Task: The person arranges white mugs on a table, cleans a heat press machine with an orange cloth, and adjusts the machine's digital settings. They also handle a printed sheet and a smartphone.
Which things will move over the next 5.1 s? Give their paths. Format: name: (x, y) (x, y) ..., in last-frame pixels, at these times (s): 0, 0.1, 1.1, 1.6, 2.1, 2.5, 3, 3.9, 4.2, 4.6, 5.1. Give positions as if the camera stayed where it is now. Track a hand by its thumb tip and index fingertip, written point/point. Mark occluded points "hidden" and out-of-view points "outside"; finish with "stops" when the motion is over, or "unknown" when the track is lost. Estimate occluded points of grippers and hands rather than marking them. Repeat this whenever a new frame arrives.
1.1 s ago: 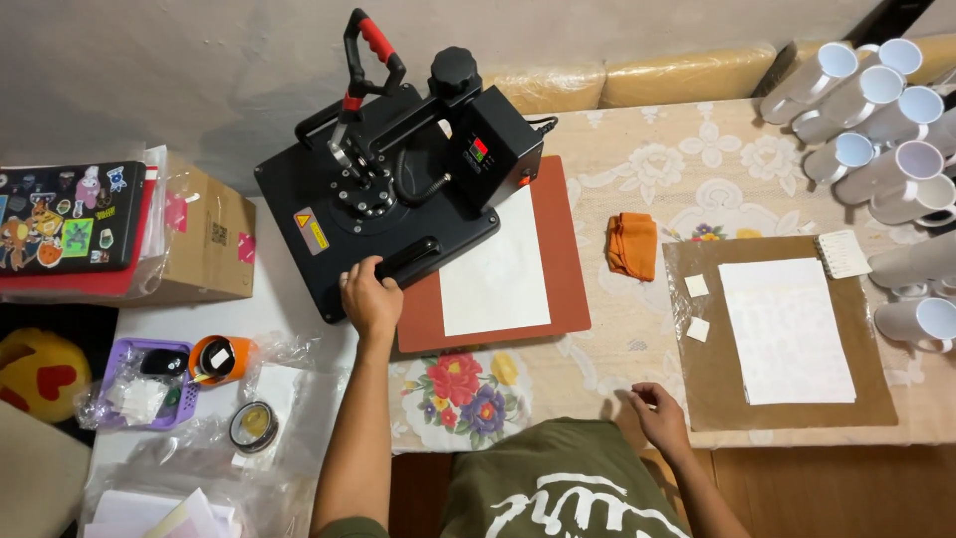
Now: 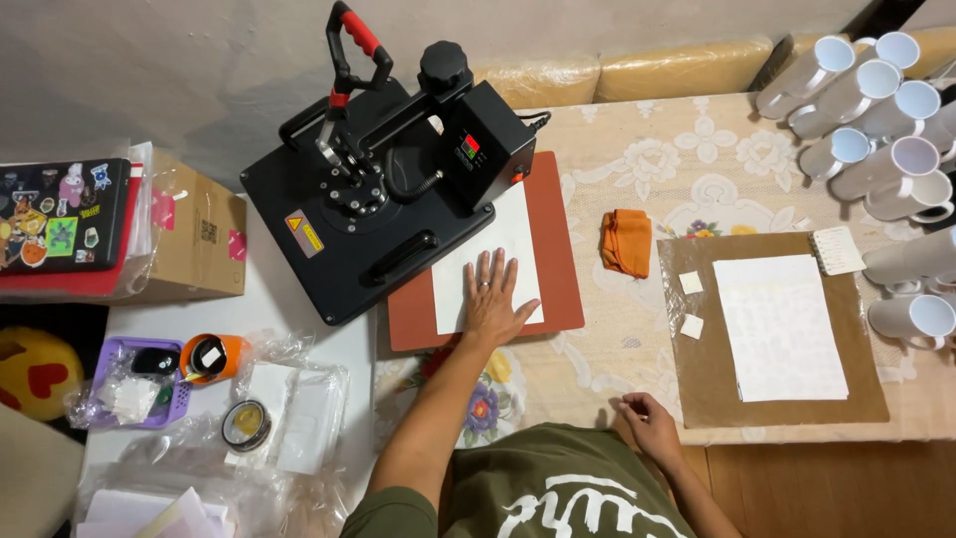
small white square piece: (692, 326) (692, 326) (691, 326) (680, 319) (712, 292) (718, 304) (655, 343) (680, 329) stops
black smartphone: (884, 15) (884, 15) (884, 15) (884, 15) (884, 15) (884, 15) (884, 15) (884, 15) (884, 15) (886, 4) outside
left hand: (538, 300)/(515, 257) (541, 300)/(518, 257) (615, 377)/(609, 348) (653, 352)/(644, 337) (688, 306)/(679, 296) (695, 310)/(684, 302) (647, 341)/(641, 338) (637, 274)/(623, 286) (621, 278)/(611, 293) (615, 288)/(604, 301) (621, 282)/(609, 295)
right hand: (620, 404)/(621, 401) (620, 404)/(620, 401) (683, 337)/(699, 315) (672, 326)/(683, 322) (710, 303)/(714, 287) (704, 319)/(714, 285) (696, 395)/(699, 384) outside (896, 17)/(944, 16) (849, 18)/(901, 14) outside

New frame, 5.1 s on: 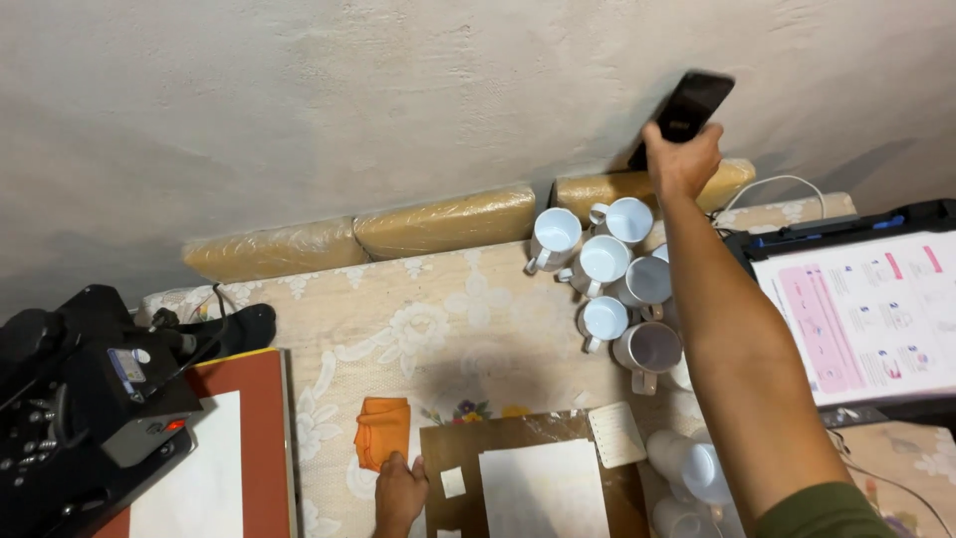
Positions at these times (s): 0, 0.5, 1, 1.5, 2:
black smartphone: (683, 117) (552, 369) outside outside outside
left hand: (419, 456)/(409, 469) (428, 446)/(413, 449) outside outside outside
right hand: (652, 126)/(690, 132) (556, 368)/(548, 366) outside outside outside

